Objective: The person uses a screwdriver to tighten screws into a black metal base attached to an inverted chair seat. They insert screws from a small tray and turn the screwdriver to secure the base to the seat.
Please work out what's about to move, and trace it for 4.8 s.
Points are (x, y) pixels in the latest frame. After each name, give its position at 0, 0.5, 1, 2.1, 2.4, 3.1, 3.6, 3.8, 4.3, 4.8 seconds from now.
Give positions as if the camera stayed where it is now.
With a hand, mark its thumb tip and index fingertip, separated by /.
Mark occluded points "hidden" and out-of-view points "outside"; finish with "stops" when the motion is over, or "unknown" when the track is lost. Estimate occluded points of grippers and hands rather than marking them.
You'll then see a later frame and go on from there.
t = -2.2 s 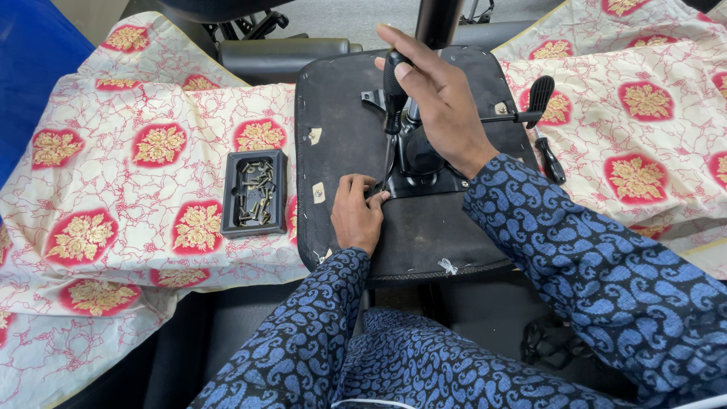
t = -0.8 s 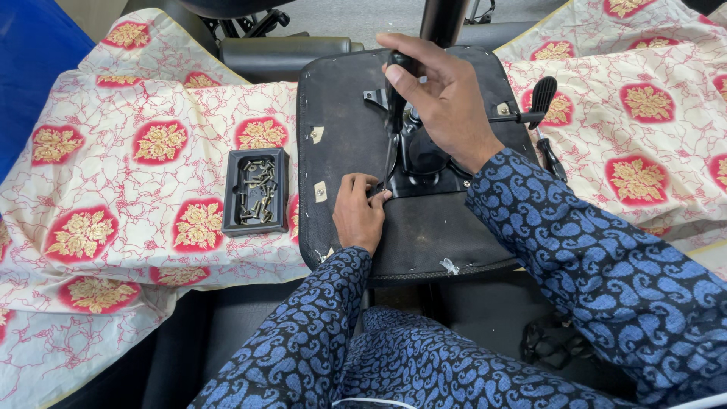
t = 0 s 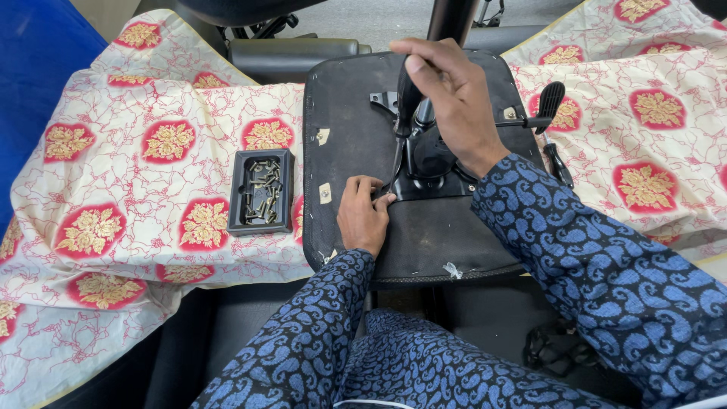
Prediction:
right hand: (408, 61)/(392, 45) (415, 62)/(396, 36) (410, 66)/(399, 38) (395, 86)/(386, 52) (407, 77)/(391, 38) (402, 96)/(395, 62) (398, 104)/(392, 63) (401, 95)/(403, 59) (415, 94)/(418, 52) (405, 98)/(408, 49)

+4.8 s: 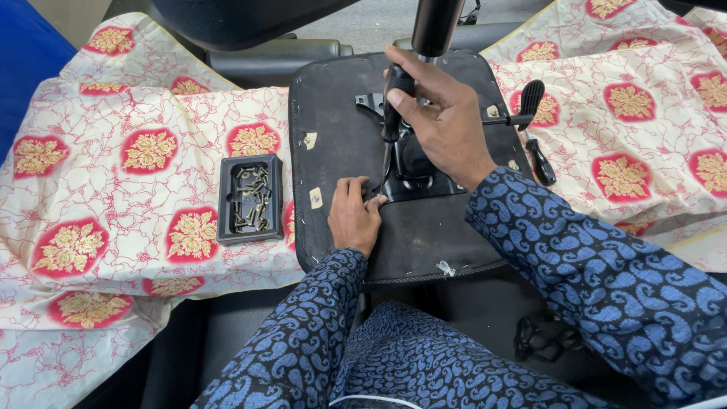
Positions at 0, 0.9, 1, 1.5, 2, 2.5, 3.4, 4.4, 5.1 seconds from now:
long black-handled screwdriver: (392, 123) (513, 139) (536, 139) (563, 158) (556, 164) (559, 158) stops
left hand: (382, 197)/(365, 180) (389, 197)/(365, 179) (390, 198)/(365, 179) (389, 199)/(364, 183) (386, 198)/(366, 186) (365, 219)/(355, 209) (254, 198)/(247, 185) (257, 198)/(254, 185) (300, 123)/(295, 119)
right hand: (388, 96)/(390, 48) (572, 132)/(574, 127) (587, 156)/(578, 157) (555, 184)/(579, 202) (581, 168)/(574, 175) (534, 182)/(526, 178) (457, 186)/(448, 184) (408, 135)/(400, 135) (413, 98)/(410, 102)

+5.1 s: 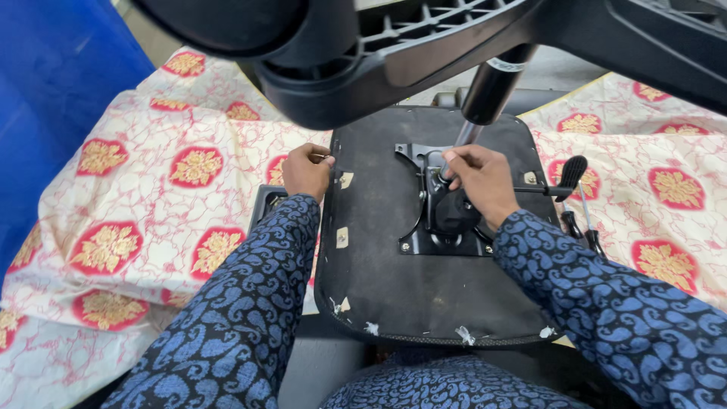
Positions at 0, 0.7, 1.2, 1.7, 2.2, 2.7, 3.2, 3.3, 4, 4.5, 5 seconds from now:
short black-handled screwdriver: (570, 224) (570, 224) (570, 224) (569, 220) (568, 217) (655, 182) (501, 92) (450, 113) (436, 95) (420, 87) (417, 80)
brass screw: (321, 157) (389, 142) (393, 145) hidden hidden hidden hidden (394, 142) (393, 139) stops
left hand: (330, 159)/(326, 155) (391, 143)/(387, 137) (393, 145)/(394, 138) (386, 149)/(402, 140) (393, 152)/(401, 134) (393, 162)/(395, 132) (393, 143)/(392, 133) (392, 142)/(392, 134) stops
right hand: (447, 155)/(443, 157) (442, 167)/(441, 165) (446, 167)/(443, 165) (588, 165)/(580, 175) (565, 235)/(579, 225) (678, 180)/(713, 174) (507, 74)/(521, 61) (479, 78)/(493, 60) (442, 63)/(456, 55) (420, 61)/(426, 47) (416, 50)/(415, 44)

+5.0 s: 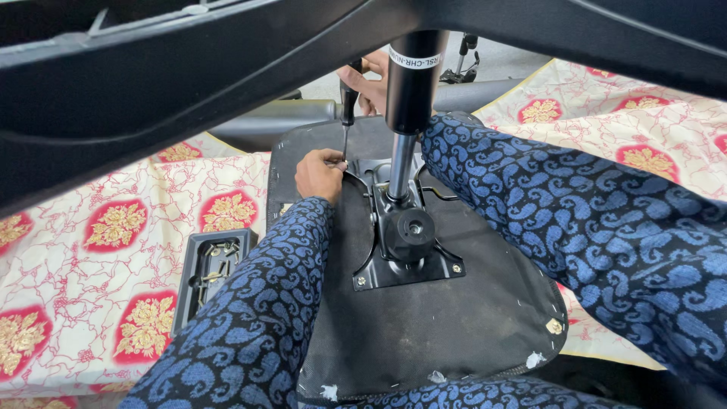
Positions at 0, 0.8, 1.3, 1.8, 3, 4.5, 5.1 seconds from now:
right hand: (342, 72)/(344, 63) (331, 59)/(320, 44) (333, 62)/(325, 42) (335, 63)/(326, 44) (342, 57)/(333, 47) (339, 58)/(329, 44) (337, 60)/(326, 46)

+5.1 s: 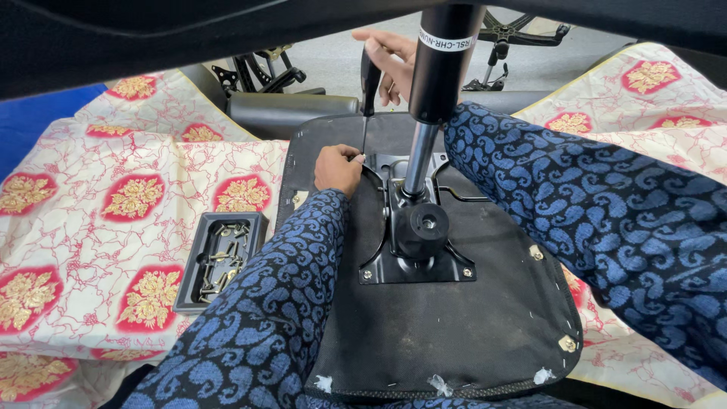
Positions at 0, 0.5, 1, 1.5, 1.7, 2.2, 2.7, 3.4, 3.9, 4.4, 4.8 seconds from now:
right hand: (371, 48)/(360, 34) (371, 51)/(357, 31) (369, 57)/(361, 39) (362, 57)/(356, 46) (370, 52)/(360, 50) (369, 50)/(359, 50) (369, 47)/(358, 47) (368, 54)/(364, 48) stops

